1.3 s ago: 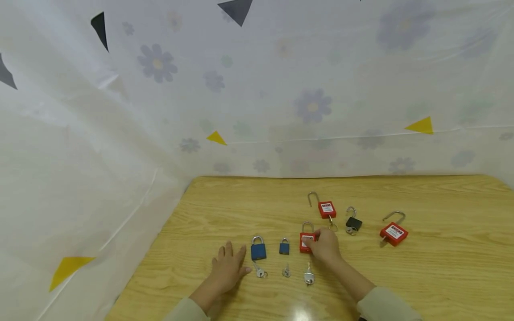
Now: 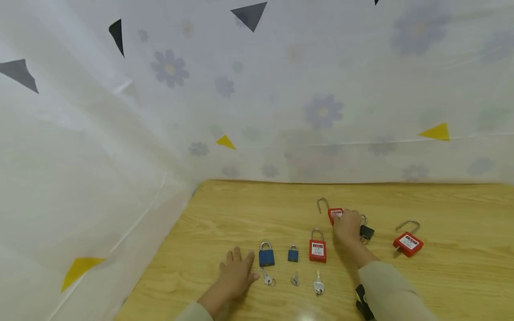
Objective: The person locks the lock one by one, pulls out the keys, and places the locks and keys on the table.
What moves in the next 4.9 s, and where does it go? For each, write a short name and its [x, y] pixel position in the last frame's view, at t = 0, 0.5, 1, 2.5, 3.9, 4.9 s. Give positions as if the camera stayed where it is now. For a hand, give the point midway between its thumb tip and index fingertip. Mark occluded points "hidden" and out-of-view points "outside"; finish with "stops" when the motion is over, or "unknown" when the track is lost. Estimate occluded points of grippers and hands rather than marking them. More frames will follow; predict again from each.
red padlock: [335, 214] [333, 213] [330, 219] [324, 265] [325, 267] hidden
left hand: [259, 264] [259, 264] [258, 264] [308, 222] [323, 229] unknown
right hand: [341, 217] [339, 215] [337, 218] [327, 259] [328, 261] unknown

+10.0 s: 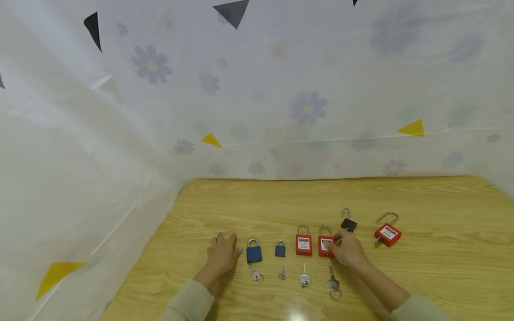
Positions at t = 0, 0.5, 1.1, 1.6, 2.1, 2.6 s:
right hand: [332, 242] [336, 237] [349, 228] [352, 225] [355, 226] unknown

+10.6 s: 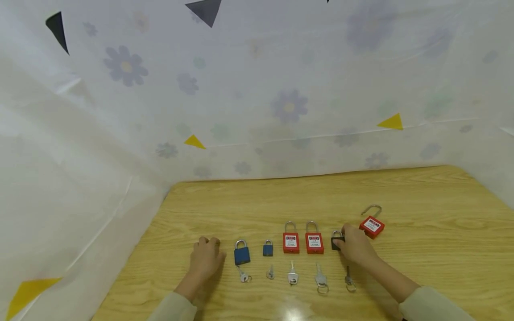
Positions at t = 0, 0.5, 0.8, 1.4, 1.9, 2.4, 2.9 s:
red padlock: [372, 226] [372, 226] [369, 226] [371, 226] [370, 226] [369, 232] [353, 244]
silver key: hidden hidden [362, 237] [362, 238] [366, 241] [372, 246] [356, 262]
left hand: [223, 249] [224, 249] [224, 249] [224, 249] [224, 248] [224, 248] [241, 232]
right hand: [341, 240] [346, 234] [378, 227] [378, 227] [376, 225] [376, 228] [358, 237]

